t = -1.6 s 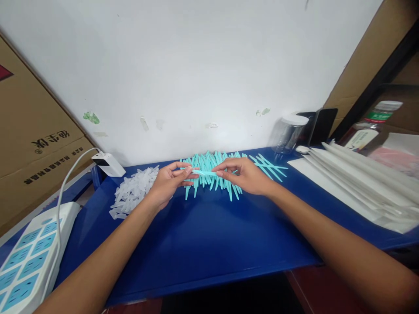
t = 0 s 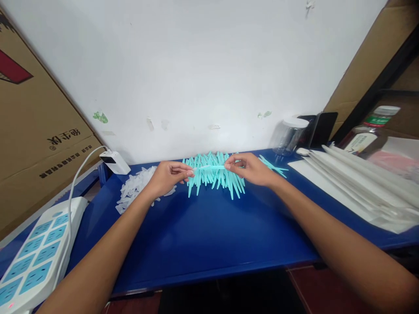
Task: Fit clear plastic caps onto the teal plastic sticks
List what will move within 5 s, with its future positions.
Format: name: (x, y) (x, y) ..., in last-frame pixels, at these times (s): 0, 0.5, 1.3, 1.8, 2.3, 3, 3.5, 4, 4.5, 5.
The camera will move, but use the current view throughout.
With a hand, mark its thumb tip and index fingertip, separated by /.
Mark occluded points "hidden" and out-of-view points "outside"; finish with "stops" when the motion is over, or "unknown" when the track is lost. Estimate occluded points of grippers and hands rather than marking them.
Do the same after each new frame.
teal plastic stick: (217, 167) (217, 170) (258, 161) hidden hidden hidden hidden hidden hidden hidden
teal plastic stick: hidden hidden hidden (240, 164) (217, 174) (217, 172) (217, 174) (217, 176) (218, 177) (269, 160)
clear plastic cap: hidden hidden hidden (172, 186) (192, 174) (198, 175) (201, 177) (201, 177) (202, 178) hidden
left hand: (196, 173)/(194, 172) (197, 176)/(195, 176) (183, 190)/(171, 190) (177, 193)/(173, 192) (194, 175)/(191, 176) (198, 175)/(197, 177) (201, 179)/(199, 180) (201, 177)/(199, 181) (203, 179)/(200, 184) (179, 202)/(174, 196)
right hand: (224, 168)/(227, 171) (224, 169)/(225, 172) (254, 161)/(259, 163) (239, 165)/(243, 167) (222, 175)/(224, 180) (222, 173)/(225, 178) (221, 176)/(224, 179) (222, 174)/(224, 179) (219, 178)/(221, 182) (267, 158)/(270, 160)

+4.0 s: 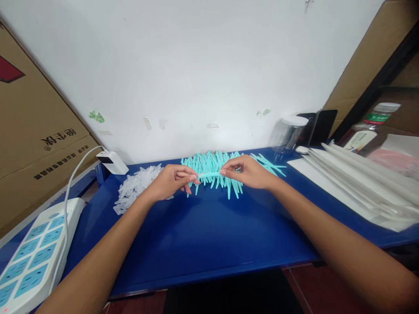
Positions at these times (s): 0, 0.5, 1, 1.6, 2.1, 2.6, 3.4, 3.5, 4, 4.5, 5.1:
teal plastic stick: (215, 174) (217, 176) (269, 158) hidden hidden hidden hidden hidden hidden hidden hidden
teal plastic stick: hidden hidden hidden (248, 173) (231, 161) (227, 176) (219, 179) (219, 179) (217, 174) (215, 170) (220, 165)
clear plastic cap: hidden hidden hidden (182, 169) (190, 168) (194, 171) (202, 176) (204, 176) (202, 172) (199, 170) (206, 166)
left hand: (199, 177)/(197, 180) (201, 178)/(199, 183) (178, 202)/(173, 196) (189, 172)/(188, 170) (190, 167)/(191, 164) (194, 167)/(196, 170) (205, 175)/(205, 176) (206, 177)/(206, 179) (201, 173)/(201, 173) (196, 170)/(198, 171) (200, 173)/(197, 173)
right hand: (220, 173)/(223, 178) (218, 177)/(220, 181) (267, 156)/(270, 158) (247, 167)/(251, 172) (230, 164)/(232, 164) (221, 173)/(226, 176) (216, 180)/(220, 183) (215, 181)/(218, 183) (216, 177)/(217, 178) (219, 171)/(220, 175) (224, 166)/(225, 169)

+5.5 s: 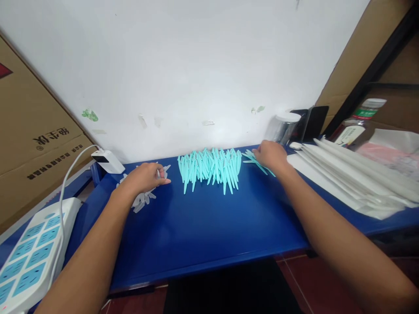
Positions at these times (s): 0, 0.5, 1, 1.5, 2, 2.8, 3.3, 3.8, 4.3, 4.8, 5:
teal plastic stick: hidden (242, 169) (228, 157) (214, 163) (211, 170) (255, 155) hidden hidden hidden hidden hidden
clear plastic cap: hidden hidden (176, 166) (191, 174) (195, 173) hidden hidden hidden hidden hidden hidden
teal plastic stick: hidden hidden hidden hidden hidden hidden (238, 167) (235, 152) (213, 169) (214, 173) (230, 154)
clear plastic cap: hidden hidden hidden hidden hidden hidden hidden (178, 167) (194, 172) (200, 175) (216, 154)
left hand: (170, 183)/(161, 180) (171, 180)/(165, 180) (182, 167)/(178, 166) (195, 176)/(189, 173) (197, 175)/(192, 176) (171, 178)/(168, 175) (169, 175)/(166, 175) (181, 170)/(180, 171) (194, 172)/(195, 172) (200, 175)/(200, 175) (192, 170)/(190, 164)
right hand: (253, 152)/(259, 156) (241, 167)/(245, 170) (226, 156)/(228, 156) (216, 162)/(213, 166) (216, 167)/(216, 176) (252, 153)/(260, 156) (239, 169)/(244, 174) (234, 156)/(232, 154) (218, 169)/(213, 170) (214, 174)/(209, 177) (229, 155)/(226, 156)

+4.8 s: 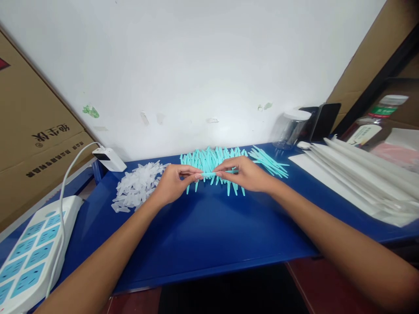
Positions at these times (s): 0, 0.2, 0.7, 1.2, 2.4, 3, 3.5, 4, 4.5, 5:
teal plastic stick: (218, 173) (235, 153) hidden hidden hidden hidden hidden hidden hidden hidden
clear plastic cap: (204, 174) (220, 153) hidden hidden hidden hidden hidden hidden hidden hidden
teal plastic stick: hidden hidden hidden (244, 162) (213, 166) (214, 165) (259, 142) hidden hidden hidden
clear plastic cap: hidden hidden hidden (168, 183) (193, 165) (198, 165) (246, 139) hidden hidden hidden
teal plastic stick: hidden hidden hidden hidden (243, 183) (243, 183) (243, 183) (243, 183) (235, 164) (216, 174)
clear plastic cap: hidden hidden hidden hidden hidden hidden hidden hidden (171, 178) (199, 174)
left hand: (203, 175)/(203, 174) (194, 170)/(192, 163) (177, 180)/(172, 182) (173, 185)/(163, 186) (191, 166)/(188, 165) (195, 168)/(193, 166) (180, 168)/(179, 164) (163, 180)/(167, 178) (172, 176)/(167, 178) (198, 172)/(197, 173)
right hand: (218, 174)/(212, 177) (234, 154)/(231, 155) (244, 162)/(251, 164) (245, 163)/(248, 166) (222, 167)/(226, 173) (222, 163)/(221, 171) (260, 143)/(258, 148) (237, 173)/(251, 174) (231, 159)/(236, 162) (214, 176)/(217, 178)

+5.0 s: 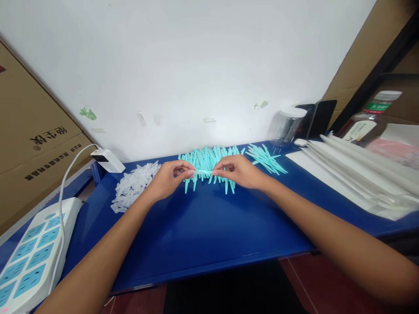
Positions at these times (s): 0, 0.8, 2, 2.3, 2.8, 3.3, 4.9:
teal plastic stick: hidden hidden (225, 153) (216, 163) (219, 161) (218, 161) (245, 144)
clear plastic cap: hidden hidden (177, 166) (184, 171) (193, 187) (195, 172) (232, 141)
left hand: (196, 171)/(195, 172) (170, 174)/(168, 172) (180, 173)/(184, 165) (187, 169)/(190, 161) (195, 188)/(188, 186) (196, 175)/(194, 176) (183, 164)/(181, 157)

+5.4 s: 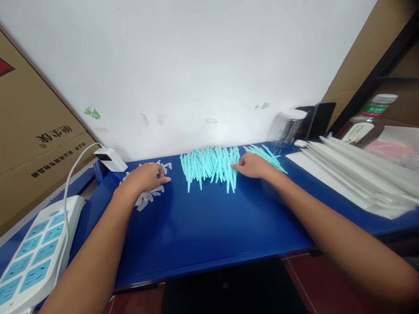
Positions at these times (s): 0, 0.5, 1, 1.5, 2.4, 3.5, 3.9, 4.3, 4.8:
teal plastic stick: (235, 172) (242, 160) (225, 162) (225, 163) (226, 161) (216, 166) (217, 166) (221, 159) hidden
clear plastic cap: hidden (165, 177) (192, 242) (213, 234) hidden (198, 165) (201, 166) (206, 158) hidden
left hand: (171, 178)/(160, 180) (167, 177)/(163, 179) (194, 188)/(186, 184) (217, 234)/(208, 220) (226, 205)/(220, 208) (197, 164)/(189, 164) (199, 165)/(190, 166) (204, 169)/(197, 163) (162, 173)/(160, 170)
right hand: (234, 167)/(246, 172) (236, 154)/(239, 156) (222, 164)/(225, 167) (222, 165)/(226, 168) (224, 162)/(227, 166) (216, 169)/(218, 172) (218, 169)/(220, 172) (223, 160)/(223, 163) (236, 162)/(245, 167)

